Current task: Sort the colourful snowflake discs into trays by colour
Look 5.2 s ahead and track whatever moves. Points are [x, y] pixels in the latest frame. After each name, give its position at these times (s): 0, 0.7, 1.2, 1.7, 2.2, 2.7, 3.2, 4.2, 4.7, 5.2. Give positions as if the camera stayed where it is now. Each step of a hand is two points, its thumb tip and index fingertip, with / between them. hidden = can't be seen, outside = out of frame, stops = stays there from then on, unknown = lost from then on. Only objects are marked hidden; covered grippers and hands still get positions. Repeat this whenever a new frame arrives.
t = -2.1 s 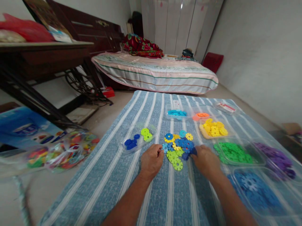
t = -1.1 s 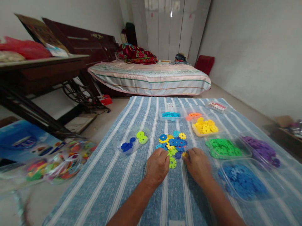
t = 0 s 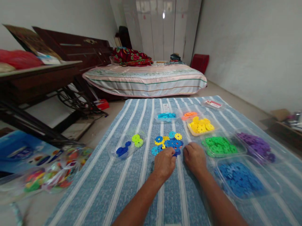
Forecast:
dark blue snowflake disc: [175, 154] [124, 149] hidden hidden hidden hidden hidden hidden hidden hidden
dark blue snowflake disc: [178, 151] [178, 151] [178, 151] [178, 150] [179, 148] [132, 143] hidden hidden hidden hidden
left hand: [174, 158]/[176, 157] [120, 146]/[122, 148] [171, 157]/[173, 161] [179, 153]/[181, 150] [178, 154]/[178, 155] [130, 141]/[130, 146] [121, 147]/[121, 153] [161, 151]/[159, 149] [157, 150]/[156, 152] [215, 163]/[216, 162]
right hand: [187, 150]/[186, 152] [187, 150]/[186, 151] [188, 149]/[187, 150] [188, 149]/[187, 150] [188, 149]/[187, 150] [188, 149]/[187, 150] [188, 150]/[187, 151] [188, 149]/[187, 150] [188, 149]/[187, 150] [190, 147]/[190, 143]

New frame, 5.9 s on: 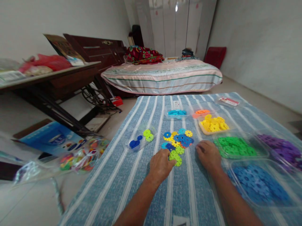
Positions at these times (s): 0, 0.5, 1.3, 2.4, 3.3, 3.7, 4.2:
lime green snowflake disc: [173, 156] [173, 158] [144, 129] hidden hidden hidden hidden
lime green snowflake disc: [178, 161] [178, 161] [178, 161] [178, 161] [145, 130] hidden hidden
left hand: [173, 161]/[170, 159] [176, 164]/[173, 160] [144, 130]/[144, 129] [176, 161]/[173, 159] [142, 129]/[143, 131] [148, 126]/[148, 127] [181, 151]/[175, 149]

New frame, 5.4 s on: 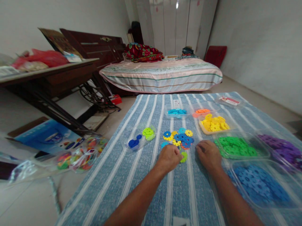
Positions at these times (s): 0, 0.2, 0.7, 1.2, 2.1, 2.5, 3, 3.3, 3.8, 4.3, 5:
lime green snowflake disc: [183, 157] [170, 148] [144, 130] hidden hidden hidden hidden hidden hidden hidden hidden
dark blue snowflake disc: [169, 146] [169, 146] [169, 146] [169, 146] [166, 147] [136, 140] hidden hidden hidden hidden hidden
dark blue snowflake disc: [170, 153] [170, 153] [170, 153] [170, 153] [170, 153] [170, 153] [170, 153] [170, 151] [160, 148] [134, 140] hidden
left hand: [181, 156]/[179, 159] [162, 140]/[161, 144] [141, 129]/[141, 131] [165, 146]/[165, 147] [164, 146]/[165, 147] [133, 139]/[135, 140] [154, 144]/[154, 147] [170, 155]/[168, 155] [159, 147]/[159, 151] [131, 140]/[132, 142] [179, 149]/[174, 148]

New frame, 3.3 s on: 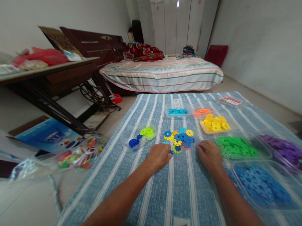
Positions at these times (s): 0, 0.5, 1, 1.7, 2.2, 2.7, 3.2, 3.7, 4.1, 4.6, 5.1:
dark blue snowflake disc: [171, 151] [161, 148] [135, 139] hidden hidden hidden hidden hidden hidden hidden hidden
dark blue snowflake disc: [178, 148] [178, 148] [178, 148] [179, 149] [180, 149] [151, 136] [134, 139] hidden hidden hidden hidden
light blue snowflake disc: [166, 146] [166, 146] [166, 146] [166, 146] [166, 146] [166, 146] [166, 146] [166, 146] [167, 145] [167, 148] [177, 106]
left hand: [171, 155]/[169, 154] [160, 147]/[159, 151] [132, 139]/[132, 142] [179, 149]/[174, 148] [179, 151]/[178, 148] [150, 135]/[151, 137] [131, 138]/[134, 138] [165, 147]/[165, 145] [165, 147]/[166, 144] [166, 148]/[167, 147] [178, 108]/[177, 112]

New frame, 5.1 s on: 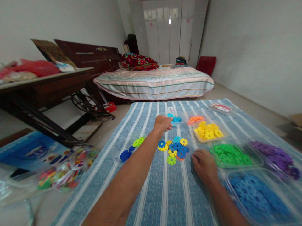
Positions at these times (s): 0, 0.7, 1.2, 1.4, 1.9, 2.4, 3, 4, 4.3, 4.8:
blue snowflake disc: [162, 144] [166, 142] [170, 141] [212, 158] hidden hidden hidden hidden hidden hidden
lime green snowflake disc: [172, 160] [172, 160] [172, 160] [172, 160] [173, 160] [174, 170] [138, 140] hidden hidden hidden
left hand: [172, 118]/[172, 121] [162, 145]/[165, 144] [166, 140]/[167, 141] [204, 153]/[207, 154] [172, 158]/[168, 157] [170, 168]/[171, 167] [134, 140]/[137, 140] [162, 149]/[163, 148] [162, 148]/[162, 150] [160, 149]/[160, 147]

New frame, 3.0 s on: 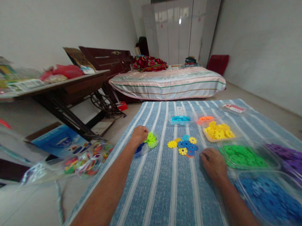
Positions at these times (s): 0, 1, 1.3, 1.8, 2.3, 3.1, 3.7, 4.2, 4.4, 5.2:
yellow snowflake disc: [172, 144] [174, 143] [174, 143] [172, 143] [210, 122] hidden hidden hidden hidden hidden
left hand: [145, 135]/[148, 135] [171, 145]/[171, 144] [171, 144]/[171, 146] [169, 145]/[169, 143] [205, 126]/[205, 123] [169, 154]/[166, 151] [170, 154]/[169, 152] [168, 147]/[168, 144] [166, 148]/[168, 144] [166, 149]/[168, 145]
right hand: [202, 154]/[201, 155] [203, 153]/[201, 154] [203, 152]/[201, 154] [203, 152]/[201, 154] [202, 151]/[200, 153] [205, 149]/[203, 151] [205, 150]/[203, 151] [204, 152]/[203, 154] [204, 153]/[202, 154] [180, 152]/[182, 145]

